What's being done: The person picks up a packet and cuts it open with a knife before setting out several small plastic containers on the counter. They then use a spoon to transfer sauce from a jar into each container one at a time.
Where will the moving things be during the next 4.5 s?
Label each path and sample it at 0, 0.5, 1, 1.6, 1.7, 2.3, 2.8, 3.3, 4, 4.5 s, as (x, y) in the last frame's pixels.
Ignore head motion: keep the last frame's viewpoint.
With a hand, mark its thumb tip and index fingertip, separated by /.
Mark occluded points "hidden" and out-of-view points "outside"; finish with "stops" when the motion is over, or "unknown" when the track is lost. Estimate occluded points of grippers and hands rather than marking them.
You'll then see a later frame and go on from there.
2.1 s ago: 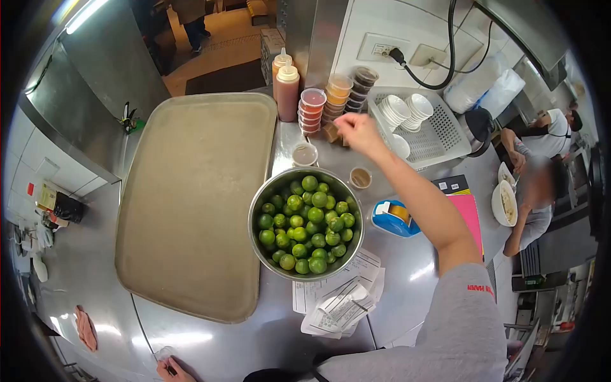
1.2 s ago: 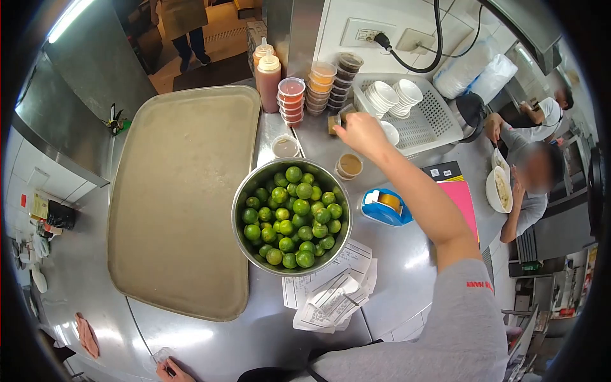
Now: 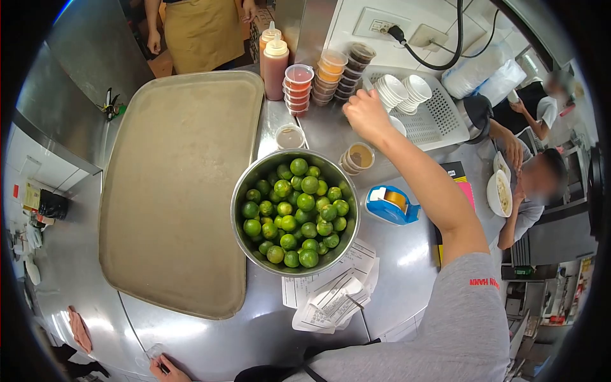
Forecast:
stack of brown sauce cups: (357, 159) (358, 157) (358, 162) (361, 156) (362, 153) (362, 153) (362, 153) (349, 137) (349, 110) (349, 89)
small lidded cup of dark sauce: (290, 138) (290, 138) (290, 138) (290, 138) (290, 138) (290, 138) (290, 138) (290, 138) (290, 138) (320, 115)
right hand: (350, 114)/(352, 114) (372, 174)/(370, 164) (312, 139)/(287, 117) (378, 166)/(362, 137) (375, 170)/(364, 139) (368, 53)/(371, 48) (366, 67)/(368, 49) (358, 152)/(345, 131) (325, 124)/(304, 101) (322, 132)/(302, 104)

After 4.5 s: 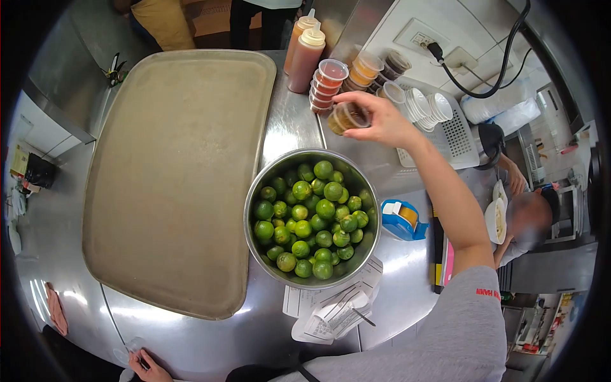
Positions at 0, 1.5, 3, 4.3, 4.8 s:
empty clear plastic cup with lid: hidden (134, 347) (113, 381) hidden hidden
right hand: (350, 136)/(336, 102) (330, 113)/(320, 98) (134, 351)/(123, 343) unknown

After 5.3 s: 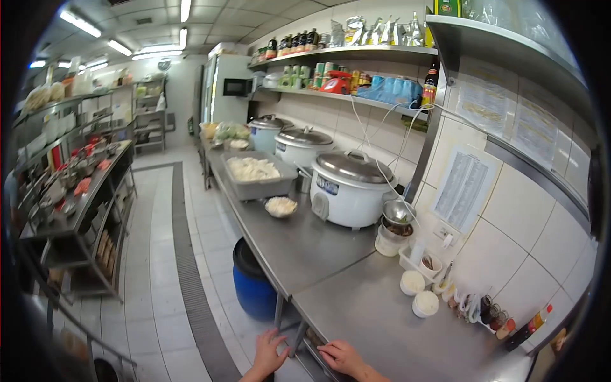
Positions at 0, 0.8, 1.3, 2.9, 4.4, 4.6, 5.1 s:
white plastic rice paddle: hidden (255, 161) (257, 158) hidden (405, 39) (406, 36) (410, 38)
left hand: (291, 349)/(287, 337) (235, 160)/(238, 156) (239, 155)/(242, 154) unknown
right hand: (323, 354)/(320, 349) (280, 231)/(279, 226) (266, 215)/(267, 211) unknown

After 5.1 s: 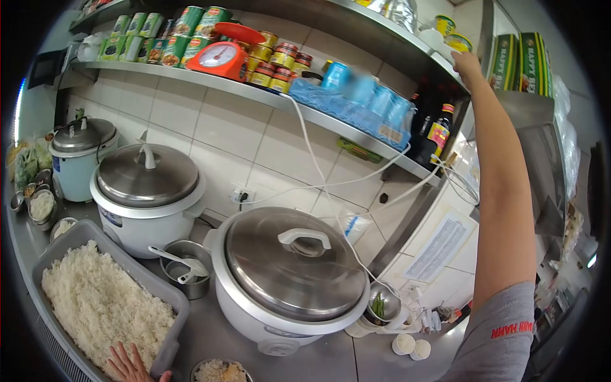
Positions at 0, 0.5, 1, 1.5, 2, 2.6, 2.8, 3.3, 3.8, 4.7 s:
silver sauce pouch with yellow label: (401, 13) (401, 13) (401, 13) outside hidden hidden hidden hidden hidden hidden
white plastic rice paddle: (437, 44) (443, 43) (429, 31) (526, 119) (411, 310) (147, 305) hidden hidden hidden hidden
left hand: (168, 372)/(131, 346) (170, 373)/(129, 342) (194, 99)/(160, 20) (404, 7)/outside unknown
right hand: (450, 53)/(454, 59) (462, 55)/(461, 60) (451, 53)/(445, 55) (546, 178)/(538, 170) (473, 338)/(469, 324) (166, 312)/(170, 301) unknown

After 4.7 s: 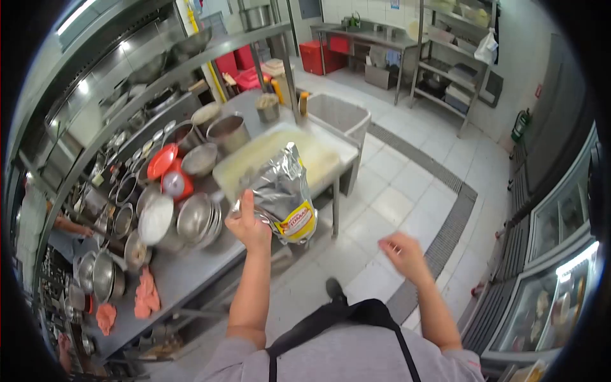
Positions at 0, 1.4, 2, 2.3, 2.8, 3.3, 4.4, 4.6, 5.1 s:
silver sauce pouch with yellow label: (284, 199) (321, 77) (371, 58) (371, 64) (365, 75) (361, 65) (413, 134) (452, 176) (501, 326)
yellow-handled knife: (304, 103) (350, 71) (386, 64) (370, 54) (372, 64) (368, 68) (322, 106) hidden hidden
left hand: (244, 194)/(247, 192) (308, 95)/(301, 102) (356, 67)/(348, 71) (356, 74)/(351, 76) (351, 82)/(346, 85) (349, 77)/(346, 79) (413, 152)/(415, 156) (447, 195)/(451, 202) (491, 328)/(494, 326)
right hand: (382, 246)/(382, 244) (377, 85)/(378, 88) (388, 82)/(389, 75) (385, 79)/(384, 73) (380, 90)/(380, 86) (375, 95)/(376, 97) (322, 107)/(317, 113) (350, 148)/(337, 142) (387, 282)/(383, 280)

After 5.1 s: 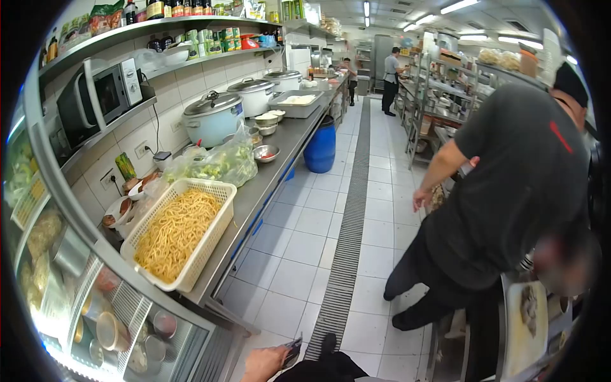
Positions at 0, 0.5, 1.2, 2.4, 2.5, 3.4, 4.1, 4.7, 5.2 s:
silver sauce pouch with yellow label: (290, 351) (298, 200) (337, 117) (322, 73) (319, 74) (320, 70) (322, 75) (327, 69) (327, 68)
left hand: (292, 351)/(281, 354) (296, 197)/(291, 203) (335, 114)/(333, 116) (320, 67)/(318, 68) (317, 68)/(315, 69) (317, 65)/(317, 66) (319, 69)/(319, 70) (325, 67)/(325, 67) (324, 65)/(324, 65)
right hand: (377, 370)/(379, 369) (338, 214)/(337, 214) (364, 167)/(365, 170) (379, 107)/(378, 108) (372, 99)/(372, 100) (322, 81)/(321, 82) (324, 81)/(323, 81) (326, 80)/(327, 81) (327, 74)/(327, 73)

